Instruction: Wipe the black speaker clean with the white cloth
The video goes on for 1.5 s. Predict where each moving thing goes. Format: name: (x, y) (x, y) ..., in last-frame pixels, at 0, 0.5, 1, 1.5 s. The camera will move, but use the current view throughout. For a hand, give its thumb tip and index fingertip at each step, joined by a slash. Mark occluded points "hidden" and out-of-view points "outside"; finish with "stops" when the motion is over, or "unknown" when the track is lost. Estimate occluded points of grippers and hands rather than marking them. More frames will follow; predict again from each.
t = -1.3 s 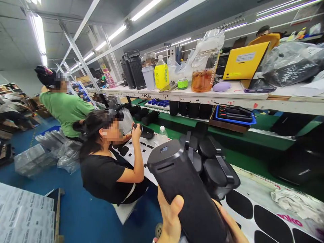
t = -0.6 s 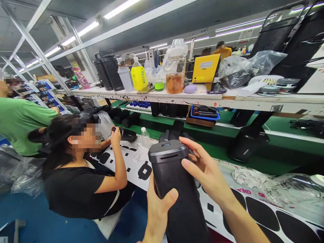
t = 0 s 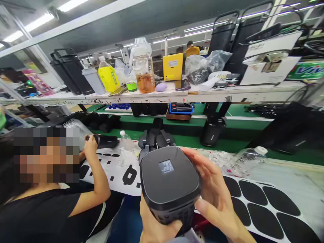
black speaker: (170, 191) (268, 214) (243, 194) (198, 190)
right hand: (199, 199)/(195, 158) (303, 237)/(270, 180) (290, 185)/(263, 180) unknown

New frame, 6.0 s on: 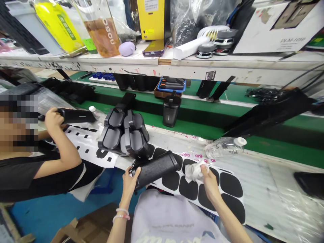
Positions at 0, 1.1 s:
black speaker: (154, 169) (175, 172)
white cloth: (195, 173) (205, 163)
left hand: (136, 166)/(133, 169) (152, 171)/(148, 180)
right hand: (201, 165)/(198, 169) (189, 170)/(184, 161)

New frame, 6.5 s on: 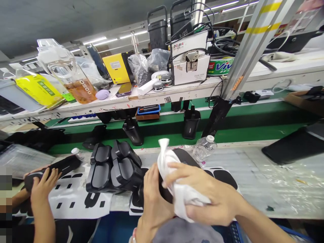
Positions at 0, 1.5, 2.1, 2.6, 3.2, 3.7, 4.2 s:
black speaker: hidden hidden hidden (168, 169) (159, 185) (161, 182) (149, 170)
white cloth: (177, 184) (179, 181) (191, 159) (200, 150) (179, 174) (197, 145) (173, 216)
right hand: (182, 209)/(178, 212) (164, 182)/(154, 152) (192, 163)/(170, 148) (198, 151)/(179, 144) (176, 194)/(158, 171) (192, 153)/(181, 141) (186, 182)/(175, 186)

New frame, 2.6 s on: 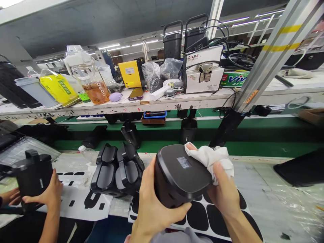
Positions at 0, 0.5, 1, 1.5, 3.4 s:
black speaker: (178, 178) (168, 193) (170, 191) (158, 176) (173, 183)
white cloth: (214, 161) (194, 184) (211, 156) (180, 229) (219, 160)
left hand: (181, 196)/(155, 157) (185, 204)/(174, 167) (183, 204)/(173, 166) (153, 179)/(142, 157) (157, 183)/(171, 189)
right hand: (212, 162)/(191, 152) (191, 206)/(172, 179) (206, 164)/(193, 150) (194, 193)/(182, 197) (218, 154)/(206, 148)

